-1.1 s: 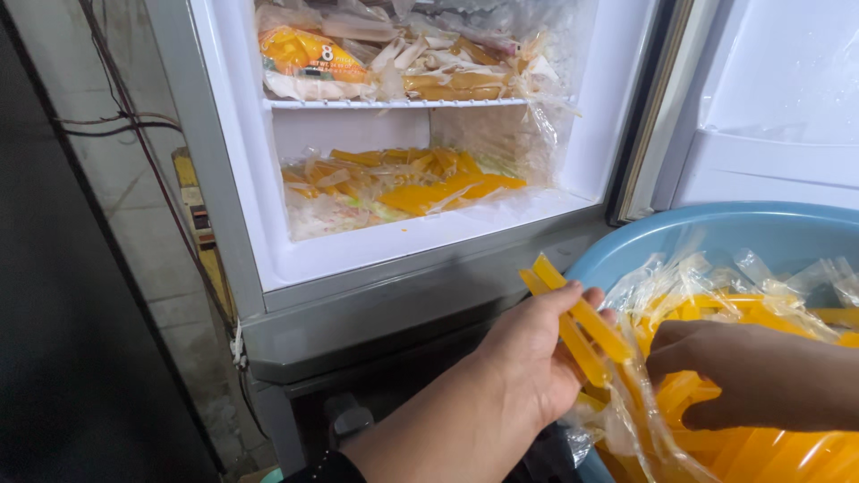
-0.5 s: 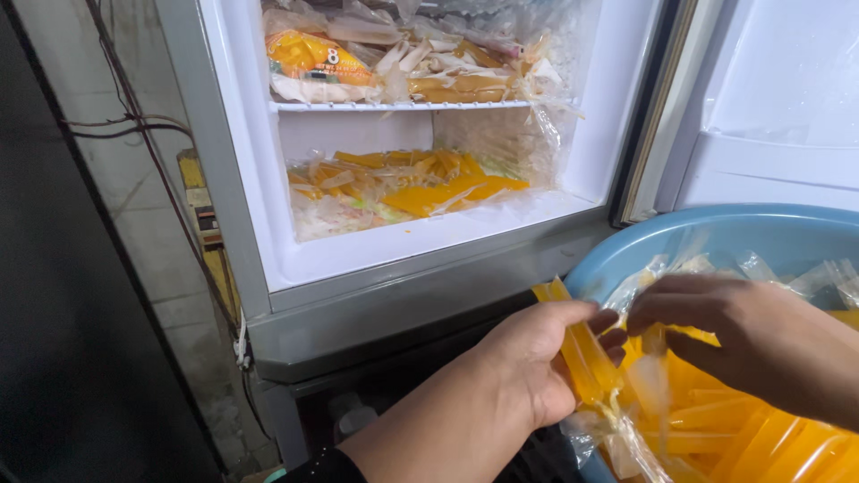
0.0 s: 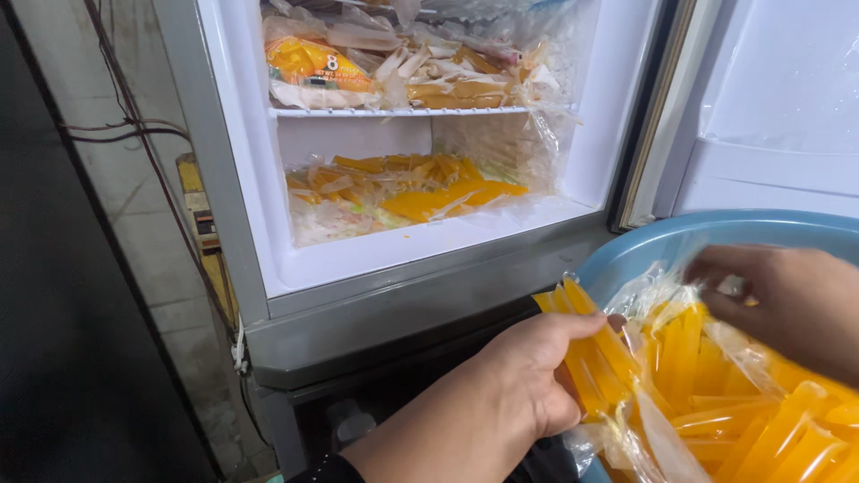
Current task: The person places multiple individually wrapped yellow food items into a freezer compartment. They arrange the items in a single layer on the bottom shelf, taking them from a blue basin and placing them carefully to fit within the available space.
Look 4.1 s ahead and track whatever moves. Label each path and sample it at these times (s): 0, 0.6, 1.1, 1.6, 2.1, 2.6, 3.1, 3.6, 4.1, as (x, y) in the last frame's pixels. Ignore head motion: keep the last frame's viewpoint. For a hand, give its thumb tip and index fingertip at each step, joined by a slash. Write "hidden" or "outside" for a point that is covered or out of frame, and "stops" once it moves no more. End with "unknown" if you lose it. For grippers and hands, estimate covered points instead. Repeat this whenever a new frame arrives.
bunch of wrapped yellow ice pops: (591, 352) (593, 355) (592, 357) (607, 360) (605, 343) (590, 336) (587, 334) (586, 339) (587, 343)
wrapped yellow ice pop: hidden (743, 316) (738, 300) (684, 275) (645, 329) (606, 294) hidden hidden hidden
left hand: (600, 316)/(621, 321) (605, 320)/(619, 321) (599, 316)/(613, 321) (594, 302)/(633, 321) (610, 293)/(640, 303) (613, 295)/(628, 298) (599, 298)/(607, 296) (598, 303)/(606, 304) (593, 311)/(612, 314)
right hand: (708, 299)/(699, 283) (770, 362)/(744, 305) (752, 334)/(731, 280) (662, 298)/(639, 266) (661, 341)/(645, 321) (660, 301)/(660, 281) (624, 374)/(608, 358) (650, 361)/(627, 326) (654, 316)/(653, 311)

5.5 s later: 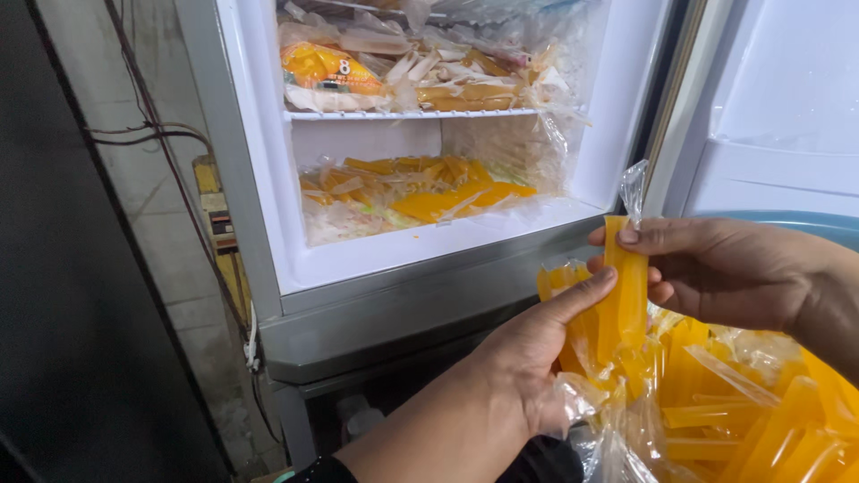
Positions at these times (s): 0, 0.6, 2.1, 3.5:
bunch of wrapped yellow ice pops: (591, 329) (533, 294) (402, 224) (411, 223)
pair of wrapped yellow ice pops: (624, 284) (571, 252) hidden hidden
left hand: (608, 266)/(644, 283) (548, 252)/(561, 261) (407, 198)/(416, 208) (412, 200)/(420, 209)
right hand: (635, 232)/(610, 243) (620, 194)/(607, 197) (475, 204)/(475, 202) (458, 187)/(462, 178)

